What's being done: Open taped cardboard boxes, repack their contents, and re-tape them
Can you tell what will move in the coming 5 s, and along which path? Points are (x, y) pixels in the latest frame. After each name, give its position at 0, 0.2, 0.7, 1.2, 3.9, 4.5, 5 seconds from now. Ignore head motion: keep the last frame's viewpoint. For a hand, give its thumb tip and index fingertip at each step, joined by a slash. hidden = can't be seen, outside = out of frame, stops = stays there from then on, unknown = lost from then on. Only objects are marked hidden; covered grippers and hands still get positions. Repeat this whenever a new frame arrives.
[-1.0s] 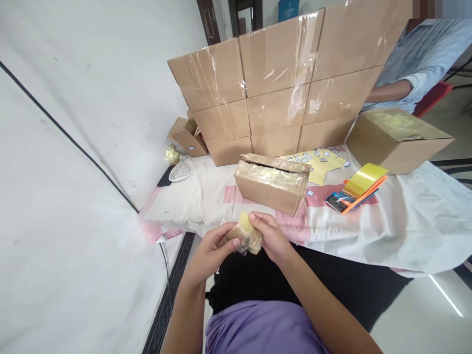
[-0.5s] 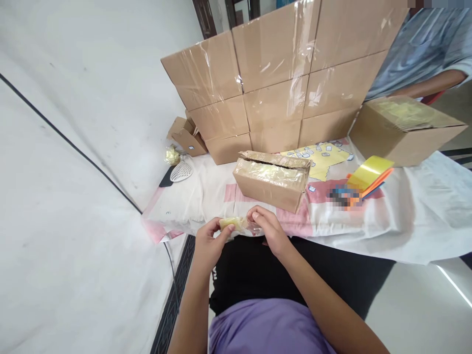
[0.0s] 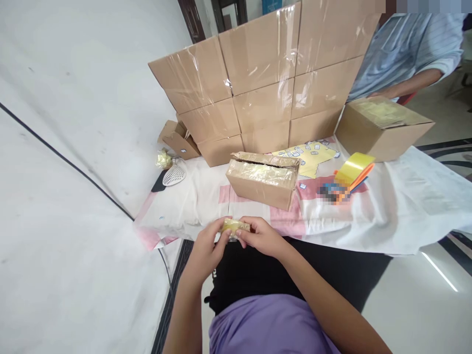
small cardboard box: (263, 179) (263, 179) (263, 179) (263, 179) (263, 179) (268, 173) (262, 155)
crumpled wad of yellowish tape: (235, 228) (236, 231) (237, 235) (232, 228) (176, 156) (171, 155) (171, 155)
left hand: (228, 230)/(230, 221) (228, 238)/(236, 220) (235, 242)/(239, 229) (229, 227)/(231, 220) (181, 151)/(176, 156) (255, 179)/(257, 163) (237, 154)/(240, 151)

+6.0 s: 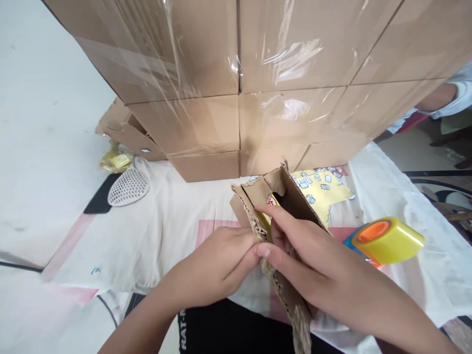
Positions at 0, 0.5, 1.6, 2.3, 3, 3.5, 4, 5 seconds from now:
small cardboard box: (280, 231) (283, 227) (267, 228) (269, 227) (268, 225) (265, 227) (259, 217) (237, 236)
strip of yellowish packing tape: hidden hidden (261, 268) (273, 272) (281, 279) (279, 281) (275, 276) (268, 268)
left hand: (265, 247)/(253, 268) (279, 274)/(273, 298) (279, 276)/(275, 308) (282, 276)/(274, 309) (284, 286)/(275, 317) (274, 279)/(270, 304) (286, 289)/(284, 274) (272, 272)/(272, 278)
right hand: (264, 247)/(256, 216) (285, 280)/(261, 241) (288, 296)/(287, 283) (321, 290)/(310, 287) (308, 278)/(329, 304) (302, 271)/(332, 299) (298, 271)/(320, 299) (290, 255)/(301, 278)

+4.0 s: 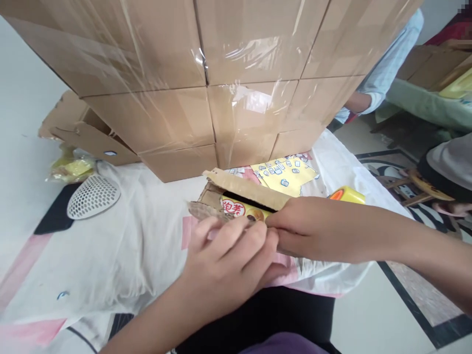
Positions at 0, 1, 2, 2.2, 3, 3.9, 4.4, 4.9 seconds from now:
small cardboard box: (243, 206) (232, 219) (235, 212) (237, 214) (235, 219) (244, 225) (251, 231) (254, 232)
strip of yellowish packing tape: (259, 243) (253, 240) (233, 236) (231, 241) (235, 255) (242, 253) (250, 249) (249, 249)
left hand: (268, 248)/(265, 235) (257, 242)/(257, 247) (228, 238)/(233, 245) (232, 249)/(239, 251) (229, 257)/(230, 267) (227, 235)/(214, 261) (225, 235)/(219, 261) (231, 222)/(222, 253)
right hand: (276, 232)/(294, 249) (269, 223)/(279, 238) (249, 231)/(260, 248) (252, 230)/(265, 249) (237, 245)/(238, 250) (254, 236)/(247, 244) (242, 217)/(253, 230) (240, 219)/(233, 219)

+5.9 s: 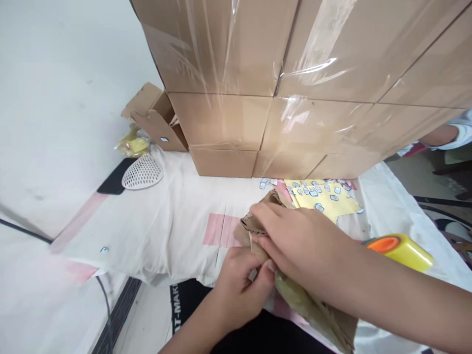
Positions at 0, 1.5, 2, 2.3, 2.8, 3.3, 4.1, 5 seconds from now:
small cardboard box: (295, 270) (307, 274) (307, 261) (307, 263) (303, 255) (294, 251) (298, 261) (315, 236)
strip of yellowish packing tape: (291, 292) (295, 270) (304, 263) (300, 261) (286, 247) (270, 264) (271, 289) hidden
left hand: (267, 257)/(255, 282) (248, 226)/(260, 249) (262, 207)/(263, 208) (258, 211)/(260, 209) (256, 233)/(254, 244) (244, 265)/(242, 263) (247, 283)/(269, 275) unknown
right hand: (273, 236)/(268, 237) (270, 207)/(273, 219) (271, 208)/(268, 189) (264, 203)/(261, 203) (270, 195)/(268, 194) (274, 191)/(272, 190) (284, 224)/(282, 183) (307, 203)/(320, 166)

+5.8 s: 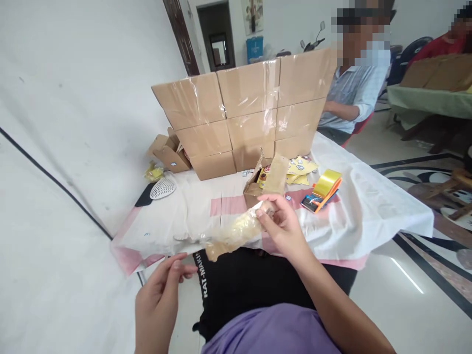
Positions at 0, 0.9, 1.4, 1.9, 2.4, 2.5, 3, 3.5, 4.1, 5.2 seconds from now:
strip of yellowish packing tape: (232, 234) (222, 247) (240, 245) (240, 245) (249, 242) (247, 242) (248, 244) (249, 244) (250, 244) (157, 170)
left hand: (185, 260)/(186, 256) (225, 249)/(208, 229) (243, 250)/(243, 231) (246, 234)/(245, 245) (248, 235)/(247, 231) (247, 234)/(245, 228) (255, 236)/(255, 243) (246, 250)/(251, 257) (248, 250)/(252, 240) (163, 165)/(152, 161)
right hand: (256, 211)/(256, 201) (228, 249)/(234, 231) (241, 250)/(241, 239) (248, 244)/(250, 250) (267, 231)/(255, 237) (260, 237)/(254, 242) (255, 238)/(256, 247) (245, 251)/(243, 235) (253, 232)/(258, 236) unknown

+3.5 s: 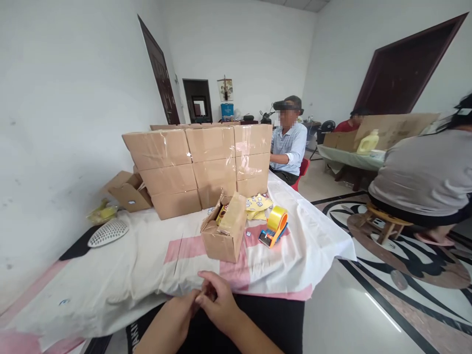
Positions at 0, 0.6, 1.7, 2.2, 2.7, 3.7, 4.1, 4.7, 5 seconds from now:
small cardboard box: (225, 228) (225, 228) (225, 228) (225, 222) (205, 220) (212, 224) (208, 225) (210, 218) (213, 223)
strip of yellowish packing tape: (206, 293) (208, 293) (108, 210) (122, 215) stops
left hand: (197, 299)/(203, 308) (202, 300)/(208, 286) (116, 204)/(103, 199) (200, 228)/(204, 215) (191, 203)/(193, 213) (206, 228)/(218, 223) (200, 235)/(208, 226) (219, 231)/(221, 218) (227, 221)/(226, 216)
right hand: (195, 300)/(196, 280) (206, 274)/(213, 280) unknown

